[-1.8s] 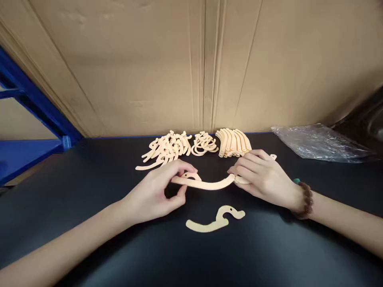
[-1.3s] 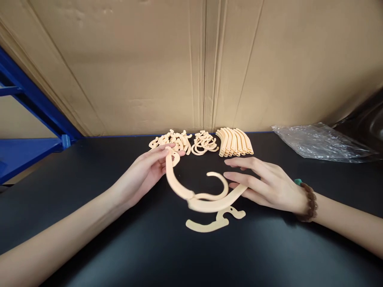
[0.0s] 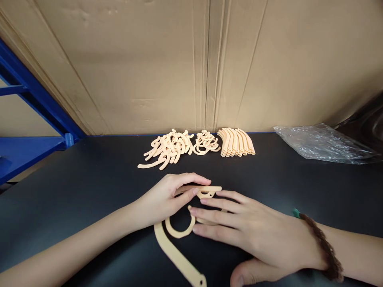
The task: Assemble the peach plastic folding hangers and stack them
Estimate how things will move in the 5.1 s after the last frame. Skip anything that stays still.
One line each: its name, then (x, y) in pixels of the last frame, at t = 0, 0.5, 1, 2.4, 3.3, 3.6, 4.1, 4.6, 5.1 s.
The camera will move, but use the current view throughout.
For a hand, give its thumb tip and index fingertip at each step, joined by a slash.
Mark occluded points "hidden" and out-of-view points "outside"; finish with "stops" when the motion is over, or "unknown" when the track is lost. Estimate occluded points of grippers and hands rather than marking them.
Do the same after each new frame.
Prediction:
peach folding hanger: (171, 223) (193, 209) (187, 206) (197, 193) (200, 187) (204, 190) (206, 193) (208, 196) (207, 203)
peach notched hanger end piece: (218, 213) (219, 205) (218, 205) (237, 212) (237, 181) (237, 186) (241, 192) (236, 200) (240, 203)
left hand: (202, 187)/(214, 184) (195, 199)/(214, 182) (192, 177)/(203, 177) (208, 208)/(207, 209) (205, 199)/(211, 202) (207, 202)/(211, 206) (210, 203)/(214, 208) (209, 205)/(209, 216) (209, 211)/(203, 224)
right hand: outside/(195, 230) (221, 214)/(217, 204) (221, 236)/(215, 220) (236, 211)/(236, 202) (230, 183)/(224, 186) (228, 188)/(230, 201) (231, 198)/(224, 198) (232, 200)/(228, 202) (227, 213)/(232, 208)

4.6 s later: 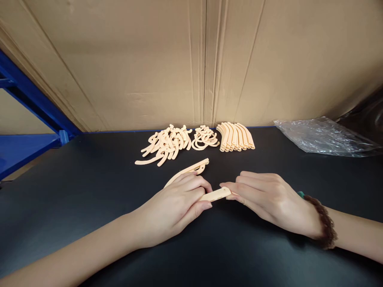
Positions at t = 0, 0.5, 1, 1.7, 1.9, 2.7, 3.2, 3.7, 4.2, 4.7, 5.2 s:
peach folding hanger: (206, 191) (206, 198) (198, 206) (193, 205) (191, 201) (208, 192) (207, 192) (205, 184) (184, 186) (161, 172) (158, 171)
peach notched hanger end piece: (236, 195) (239, 198) (232, 196) (224, 193) (207, 209) (217, 183) (200, 181) (205, 173) (185, 174) (161, 161) (156, 162)
left hand: (208, 201)/(208, 212) (208, 207)/(202, 219) (186, 190)/(203, 192) (188, 175)/(198, 177) (183, 171)/(196, 172) (186, 183)/(204, 169) (204, 222)/(208, 167) (200, 199)/(207, 173) (169, 195)/(191, 181) (153, 178)/(173, 162) (146, 151)/(144, 155)
right hand: (231, 195)/(227, 197) (227, 208)/(231, 202) (239, 201)/(230, 207) (223, 223)/(221, 199) (231, 224)/(214, 218) (227, 185)/(222, 187) (223, 209)/(206, 181) (222, 192)/(215, 168) (224, 192)/(214, 169) (223, 191)/(214, 172) (224, 192)/(215, 173)

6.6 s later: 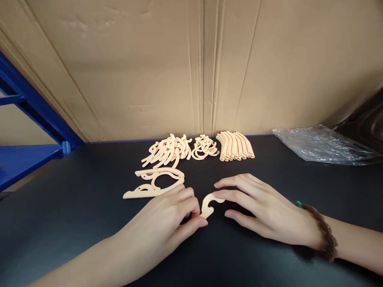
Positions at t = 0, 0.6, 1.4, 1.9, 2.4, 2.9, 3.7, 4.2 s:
peach notched hanger end piece: (205, 209) (205, 217) (209, 211) (210, 200) (214, 202) (210, 199) (207, 199) (206, 199)
peach notched hanger end piece: hidden hidden (173, 149) (180, 140) (213, 202) (210, 210) (207, 205) (207, 203)
left hand: (204, 217)/(191, 230) (202, 207)/(195, 222) (174, 162)/(168, 165) (179, 161)/(172, 164) (195, 219)/(189, 219) (192, 211)/(185, 219) (186, 211)/(186, 213) (193, 207)/(199, 203)
right hand: (227, 209)/(213, 198) (226, 205)/(222, 206) (228, 201)/(226, 203) (233, 188)/(223, 175) (236, 190)/(227, 179) (231, 198)/(228, 196) (226, 197)/(232, 200) (226, 194)/(225, 190)

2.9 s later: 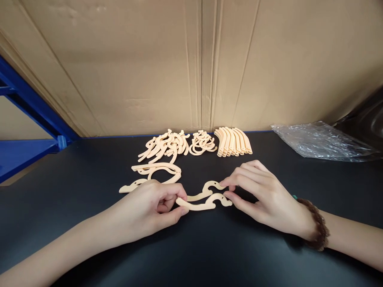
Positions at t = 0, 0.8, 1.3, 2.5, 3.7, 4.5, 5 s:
peach notched hanger end piece: (205, 205) (202, 200) stops
peach hanger hook: hidden hidden hidden hidden hidden (206, 138) (205, 119)
left hand: (187, 206)/(180, 213) (180, 205)/(181, 208) (188, 202)/(194, 197) (187, 200)/(194, 197) (205, 141)/(204, 134) (205, 138)/(206, 131) (196, 118)/(194, 120)

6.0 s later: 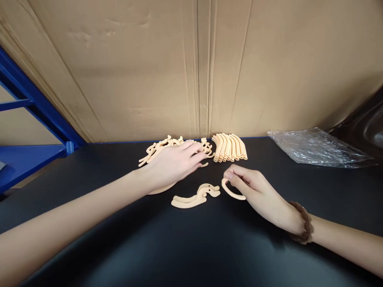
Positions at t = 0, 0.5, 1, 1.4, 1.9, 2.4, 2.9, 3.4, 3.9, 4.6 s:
peach notched hanger end piece: (195, 197) (195, 197) (195, 197) (200, 190) (202, 187) stops
peach hanger hook: (226, 186) (221, 188) (218, 186) (215, 185) (232, 182) stops
peach hanger hook: (202, 164) (205, 145) (205, 149) hidden hidden hidden hidden hidden hidden hidden
peach curved hanger arm: hidden hidden hidden hidden hidden hidden hidden (236, 141) (221, 143) (253, 186)
peach curved hanger arm: hidden hidden hidden hidden hidden hidden hidden (239, 140) (224, 140) (256, 183)
left hand: (200, 163)/(200, 159) (203, 152)/(198, 154) (205, 152)/(203, 154) (194, 198)/(201, 197) (193, 206)/(202, 199) (191, 200)/(198, 201) (188, 199)/(196, 201) (187, 199)/(196, 202) (187, 198)/(196, 201) (188, 197)/(198, 198)
right hand: (226, 171)/(233, 188) (223, 180)/(222, 190) (225, 182)/(221, 189) (223, 182)/(223, 187) (234, 179)/(224, 172) (223, 137)/(233, 133) (233, 140)/(236, 136) (229, 140)/(231, 135) (220, 143)/(211, 122) (249, 180)/(233, 165)

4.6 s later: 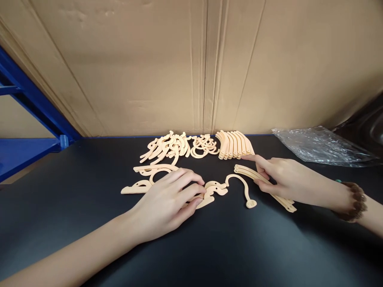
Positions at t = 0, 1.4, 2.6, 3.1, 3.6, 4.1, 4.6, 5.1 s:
peach hanger hook: (244, 183) (244, 183) (256, 152) (260, 139) (262, 142) (274, 155) (228, 163) (224, 176)
peach curved hanger arm: (263, 184) (264, 185) (264, 185) (267, 188) (262, 180) (178, 194) (190, 187) (202, 207)
left hand: (197, 195)/(207, 197) (196, 194)/(204, 200) (224, 192)/(221, 196) (239, 169)/(235, 174) (240, 171)/(243, 171) (181, 154)/(189, 164) (206, 187)/(191, 199) (208, 211)/(207, 206)
right hand: (258, 178)/(241, 162) (252, 185)/(241, 179) (262, 174)/(257, 173) (259, 167)/(256, 164) (274, 149)/(267, 156) (247, 168)/(239, 147) (222, 175)/(216, 171) (222, 190)/(209, 167)

